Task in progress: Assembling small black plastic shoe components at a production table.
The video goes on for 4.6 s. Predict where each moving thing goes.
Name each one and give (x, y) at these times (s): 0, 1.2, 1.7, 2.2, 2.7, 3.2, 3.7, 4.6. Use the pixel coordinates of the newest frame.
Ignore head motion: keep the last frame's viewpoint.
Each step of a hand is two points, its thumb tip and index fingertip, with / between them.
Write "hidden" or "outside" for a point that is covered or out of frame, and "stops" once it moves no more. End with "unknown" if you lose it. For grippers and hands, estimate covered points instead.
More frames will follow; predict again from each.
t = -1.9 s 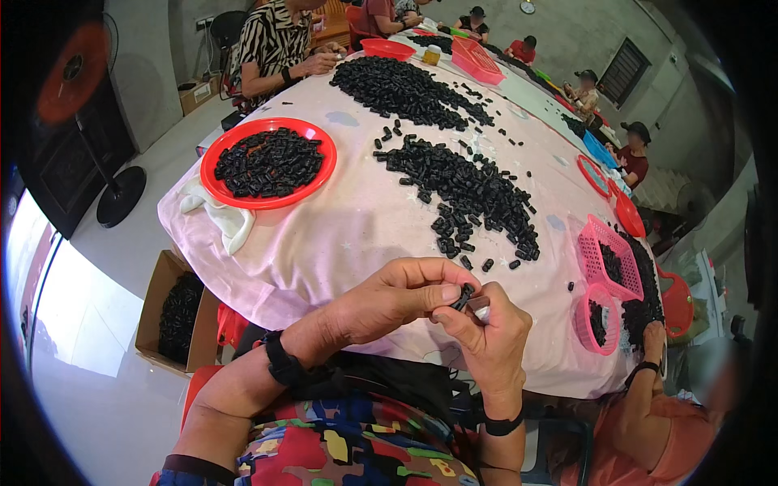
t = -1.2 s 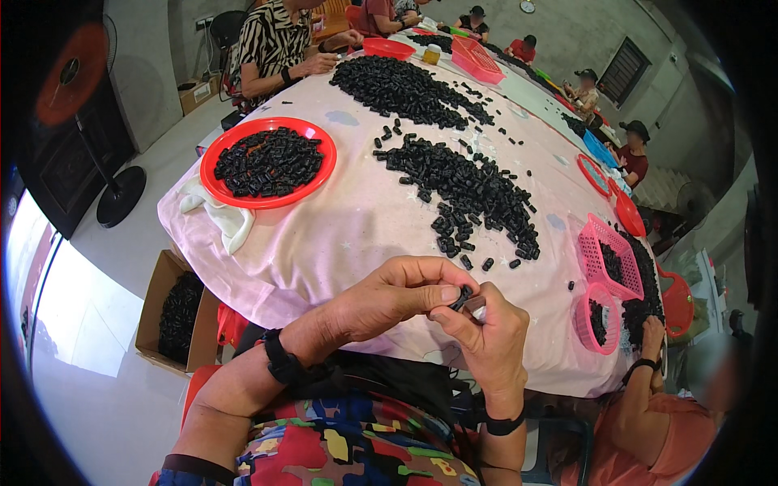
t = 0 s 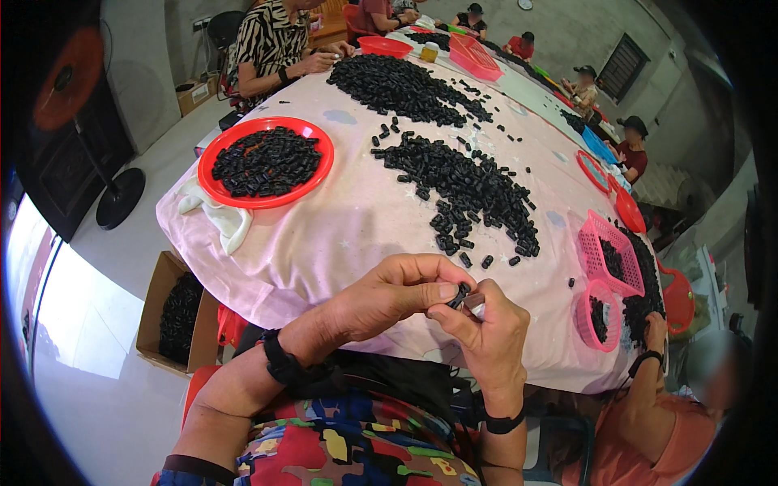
small knife with white-wrapped handle: (478, 307) (478, 308) (482, 307) (478, 307) (476, 307) (490, 319) (503, 318) (513, 327)
small black plastic shoe component: (459, 295) hidden (460, 295) (459, 296) (459, 296) (460, 293) (454, 305) (476, 290)
right hand: (429, 311)/(469, 306) (429, 314)/(468, 307) (429, 311)/(470, 307) (428, 312)/(471, 307) (429, 309)/(469, 305) (445, 312)/(473, 298) (468, 308)/(468, 291) (477, 308)/(488, 301)

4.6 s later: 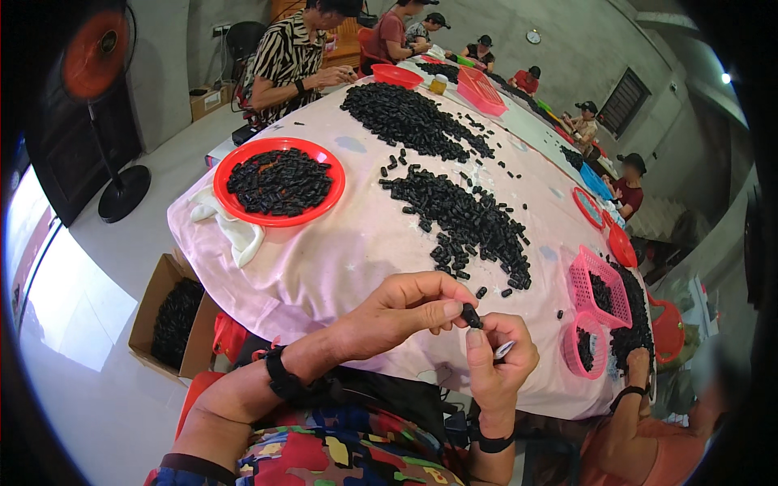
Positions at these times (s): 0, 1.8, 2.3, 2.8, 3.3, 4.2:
small knife with white-wrapped handle: (503, 350) (478, 340) (476, 340) (477, 339) (473, 336) (498, 341)
small black plastic shoe component: (472, 316) (460, 327) (460, 328) (459, 327) (456, 325) (452, 327)
left hand: (457, 309)/(472, 307) (459, 324)/(473, 323) (458, 324)/(470, 324) (456, 323)/(467, 324) (454, 321)/(465, 322) (451, 316)/(461, 318)
right hand: (471, 332)/(481, 327) (430, 341)/(473, 336) (429, 341)/(470, 337) (429, 341)/(468, 337) (428, 337)/(466, 334) (464, 325)/(467, 311)

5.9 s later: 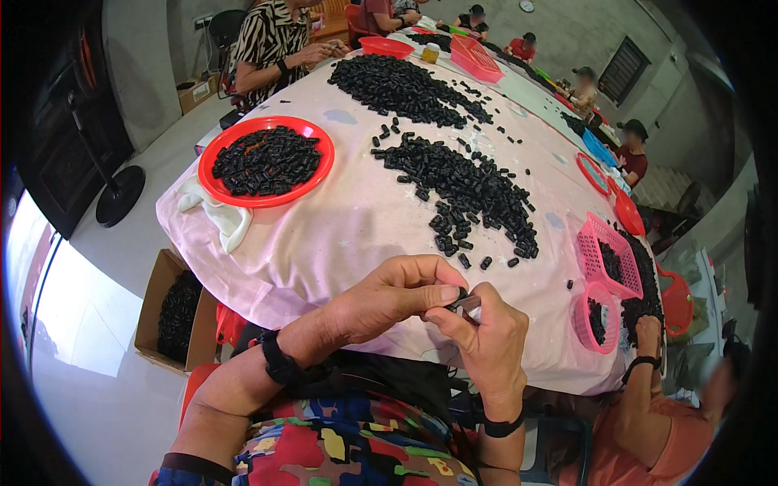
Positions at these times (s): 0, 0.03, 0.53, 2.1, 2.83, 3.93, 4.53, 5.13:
small knife with white-wrapped handle: (473, 310) (473, 310) (468, 313) (487, 343) (477, 350) (478, 310) (475, 310) (472, 314)
right hand: (427, 314)/(469, 308) (427, 313)/(469, 308) (423, 312)/(462, 308) (460, 304)/(472, 291) (450, 308)/(465, 303) (427, 313)/(468, 308) (428, 312)/(468, 309) (427, 315)/(462, 311)

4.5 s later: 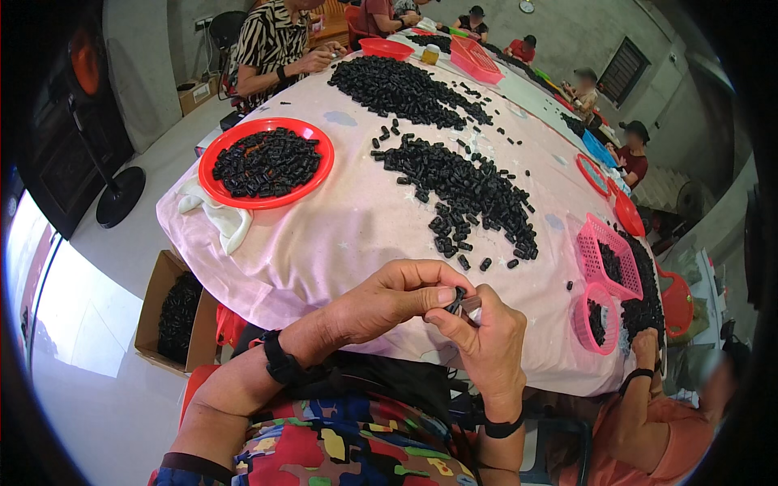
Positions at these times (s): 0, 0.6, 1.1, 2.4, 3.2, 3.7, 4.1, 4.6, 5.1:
small knife with white-wrapped handle: (474, 311) (472, 316) (488, 308) (478, 318) (509, 319) (512, 316) (517, 313) (489, 307) (511, 309)
small black plastic shoe component: (456, 300) (455, 303) (453, 290) (452, 283) (458, 295) (460, 308) (460, 309) (462, 292) (468, 298)
left hand: (452, 295)/(469, 297) (453, 299)/(469, 297) (451, 279)/(471, 279) (446, 273)/(465, 271) (451, 281)/(462, 281) (458, 293)/(461, 290) (456, 296)/(461, 293) (454, 282)/(474, 278) (462, 295)/(472, 286)
right hand: (428, 314)/(468, 310) (426, 317)/(461, 312) (463, 306)/(473, 301) (453, 307)/(468, 287) (482, 305)/(486, 280) (469, 304)/(471, 293) (482, 296)/(472, 290) (493, 306)/(476, 307) (475, 303)/(478, 300)

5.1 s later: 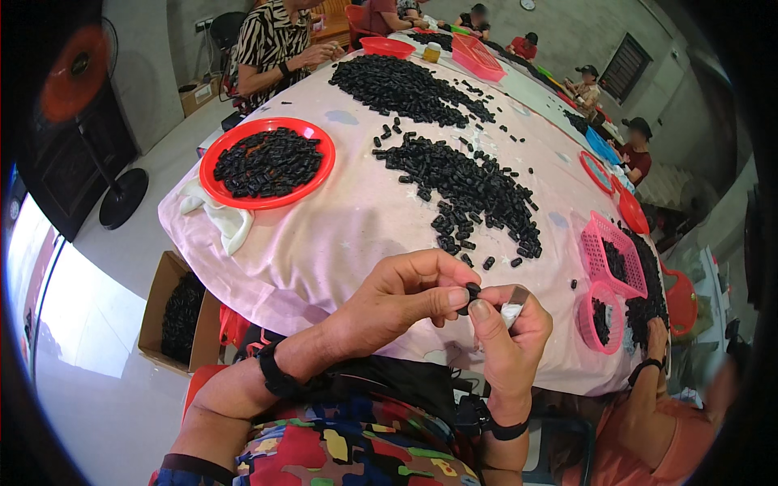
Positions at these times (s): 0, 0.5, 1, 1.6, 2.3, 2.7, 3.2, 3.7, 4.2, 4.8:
small knife with white-wrapped handle: (513, 309) (517, 311) (496, 330) (497, 304) (528, 292) (508, 289) (492, 316) (505, 332) (487, 299) (436, 303)
small black plastic shoe component: hidden hidden hidden hidden hidden (449, 248) (458, 292) hidden hidden hidden
left hand: (463, 295)/(474, 286) (460, 290)/(476, 283) (458, 281)/(470, 278) (284, 147)/(298, 149) (439, 251)/(444, 238) (450, 242)/(449, 253) (456, 268)/(470, 293) (451, 296)/(455, 284) (448, 327)/(459, 303) (439, 308)/(434, 294)
right hand: (477, 303)/(480, 299) (484, 305)/(480, 299) (463, 308)/(480, 287) (474, 285)/(481, 283) (514, 276)/(514, 270) (501, 281)/(503, 270) (450, 310)/(473, 277) (521, 302)/(510, 296) (505, 288)/(484, 281) (437, 312)/(431, 281)

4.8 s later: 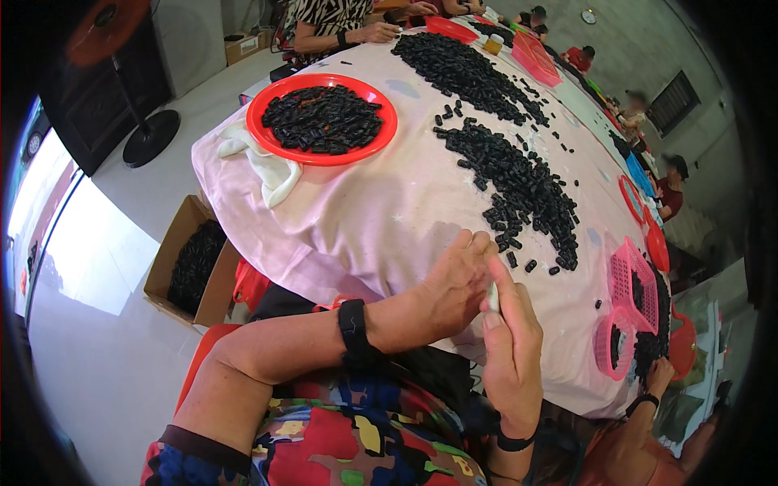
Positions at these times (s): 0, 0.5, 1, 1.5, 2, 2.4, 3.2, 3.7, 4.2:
small knife with white-wrapped handle: (494, 296) (469, 284) (481, 285) (480, 278) (472, 287) (480, 279) (477, 274) stops
left hand: (481, 301)/(479, 286) (471, 301)/(471, 285) (470, 284)/(472, 273) (471, 286)/(468, 271) (469, 280)/(468, 264) (463, 283)/(468, 268) (462, 285)/(460, 272) (458, 285)/(459, 271) (455, 291)/(459, 276)
right hand: (493, 307)/(491, 273) (476, 304)/(478, 275) (488, 303)/(491, 276) (487, 292)/(492, 268) (479, 302)/(484, 279) (485, 295)/(492, 271) (480, 289)/(488, 268) (480, 285)/(486, 266) (483, 282)/(489, 263)

